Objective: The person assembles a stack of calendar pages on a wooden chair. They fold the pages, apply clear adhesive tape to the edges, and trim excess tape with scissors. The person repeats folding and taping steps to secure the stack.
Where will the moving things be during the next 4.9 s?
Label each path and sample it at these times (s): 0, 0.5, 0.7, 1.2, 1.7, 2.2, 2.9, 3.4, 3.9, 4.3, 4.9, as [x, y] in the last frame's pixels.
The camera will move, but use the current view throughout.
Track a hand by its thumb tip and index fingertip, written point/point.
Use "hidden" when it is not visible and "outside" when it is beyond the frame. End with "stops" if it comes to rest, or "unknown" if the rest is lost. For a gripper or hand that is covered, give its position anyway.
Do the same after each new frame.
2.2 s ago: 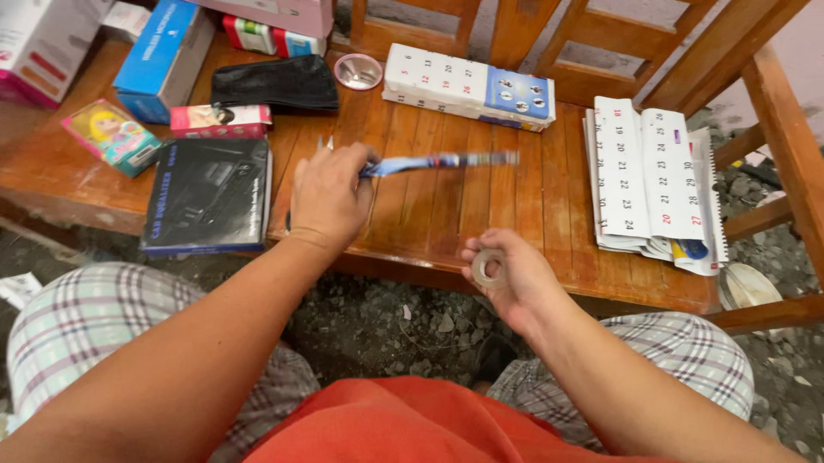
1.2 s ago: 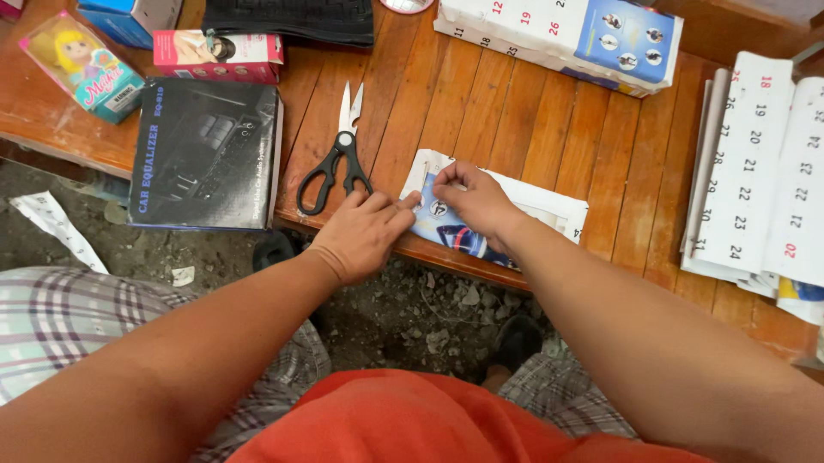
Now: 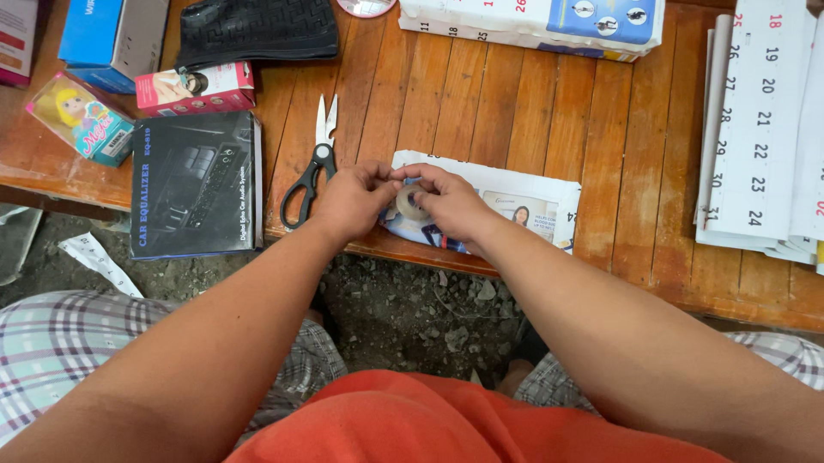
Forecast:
roll of clear tape: [413, 202] [418, 203] [417, 203] [418, 200] [418, 198] [415, 196] [408, 201] [410, 205] [416, 199] [420, 197] [431, 201]
left hand: [399, 185]/[397, 179] [393, 185]/[400, 184] [396, 187]/[394, 190] [385, 173]/[402, 186] [402, 192]/[403, 194] [388, 167]/[403, 188] [389, 179]/[393, 190] [382, 175]/[394, 187] [395, 190]/[394, 190] [387, 181]/[384, 189] [395, 176]/[390, 173]
right hand: [414, 198]/[394, 177] [420, 198]/[415, 178] [420, 199]/[415, 186] [422, 192]/[417, 184] [424, 191]/[420, 185] [422, 188]/[422, 186] [414, 195]/[414, 191] [413, 198]/[398, 190] [418, 190]/[402, 193] [424, 189]/[414, 183] [438, 187]/[430, 183]

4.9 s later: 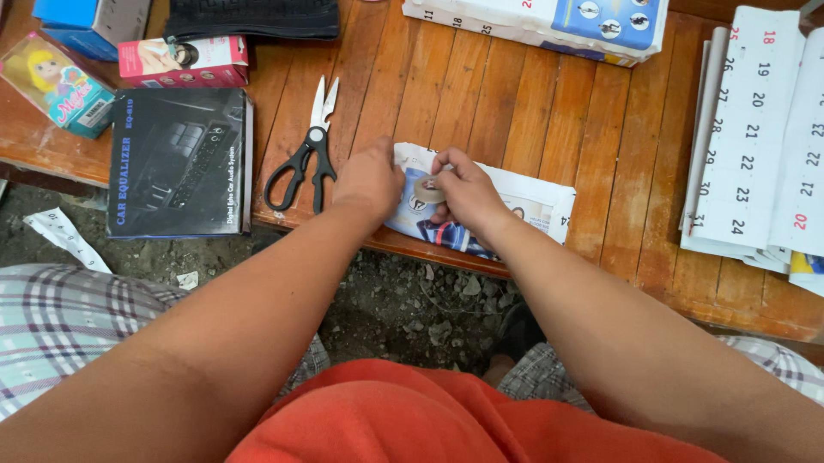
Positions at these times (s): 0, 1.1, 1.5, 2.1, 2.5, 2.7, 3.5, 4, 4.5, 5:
roll of clear tape: [430, 190] [437, 182] [431, 189] [433, 188] [435, 188] [434, 188] [457, 186] [457, 212] [401, 197] [394, 211]
black-handled scissors: [315, 139] [315, 139] [309, 142] [388, 257] [393, 252] [393, 244] [326, 166] stops
left hand: [394, 163]/[389, 160] [343, 145]/[331, 142] [335, 200]/[289, 158] [386, 272]/[396, 280] [393, 268]/[400, 272] [396, 260]/[399, 263] [327, 212]/[308, 187] [390, 204]/[411, 168] [375, 191]/[393, 201] [369, 213]/[372, 215]
right hand: [438, 177]/[430, 172] [417, 192]/[420, 176] [421, 184]/[419, 184] [427, 173]/[422, 178] [427, 173]/[423, 178] [427, 176]/[421, 179] [461, 169]/[454, 174] [454, 197]/[448, 197] [402, 202]/[395, 192] [385, 217]/[391, 202]

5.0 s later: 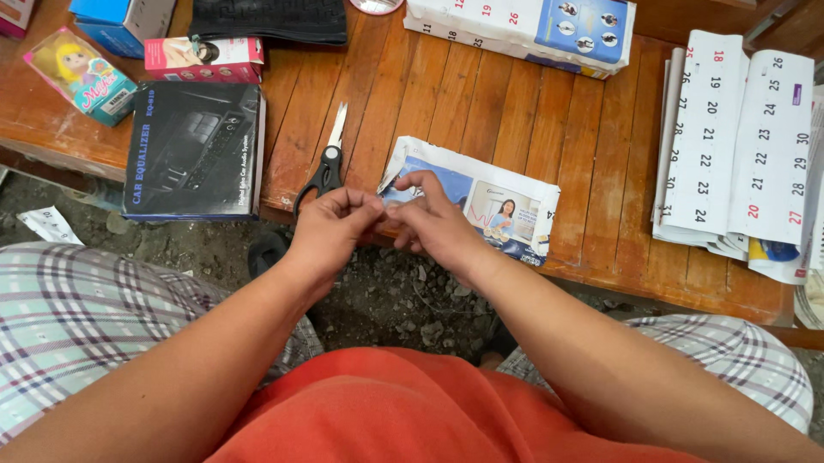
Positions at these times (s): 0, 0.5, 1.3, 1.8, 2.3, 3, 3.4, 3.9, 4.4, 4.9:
roll of clear tape: [400, 203] [425, 202] [434, 209] [434, 212] [430, 202] [435, 201] [435, 205] [437, 204] stops
black-handled scissors: [331, 157] [331, 157] [331, 157] [331, 157] [333, 151] [386, 255] [398, 258] [401, 249] [395, 246] [314, 166]
left hand: [376, 205]/[378, 208] [368, 172]/[368, 177] [392, 182]/[384, 182] [405, 195]/[381, 182] [342, 188]/[325, 177] [385, 308]/[390, 282] [394, 312]/[401, 285] [392, 300]/[407, 279] [392, 292]/[402, 272] [328, 213]/[294, 176]
right hand: [392, 208]/[398, 195] [404, 191]/[425, 222] [421, 193]/[431, 221] [420, 196]/[431, 220] [424, 195]/[422, 201] [427, 189]/[422, 196] [429, 189]/[422, 197] [430, 188]/[423, 194] [433, 189]/[428, 195] [437, 186]/[430, 195]

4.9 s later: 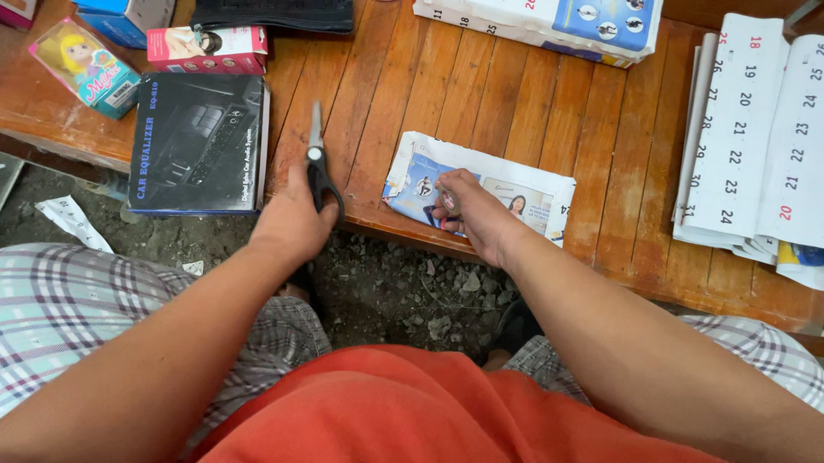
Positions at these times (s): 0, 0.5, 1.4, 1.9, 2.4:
roll of clear tape: [448, 201] [444, 199] [432, 177] [428, 180] [432, 188]
left hand: [331, 207]/[297, 169] [392, 226]/[415, 183] [417, 166]/[417, 168] stops
right hand: [443, 178]/[436, 187] [441, 174]/[433, 185] [424, 172]/[425, 170] [414, 182]/[414, 166] [418, 174]/[442, 164]

